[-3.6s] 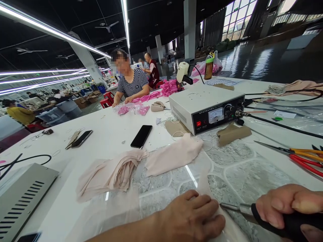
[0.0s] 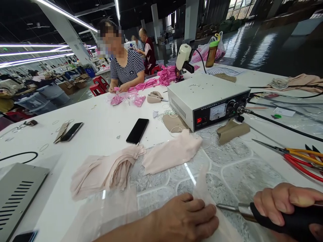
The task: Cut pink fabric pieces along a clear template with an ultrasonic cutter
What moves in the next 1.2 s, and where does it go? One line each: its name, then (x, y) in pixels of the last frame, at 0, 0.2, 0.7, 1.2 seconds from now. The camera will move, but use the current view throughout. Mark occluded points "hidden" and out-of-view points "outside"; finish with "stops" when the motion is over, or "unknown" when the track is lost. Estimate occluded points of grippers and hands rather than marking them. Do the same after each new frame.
pale pink fabric piece: (209, 202) (209, 201) (209, 201) (205, 195)

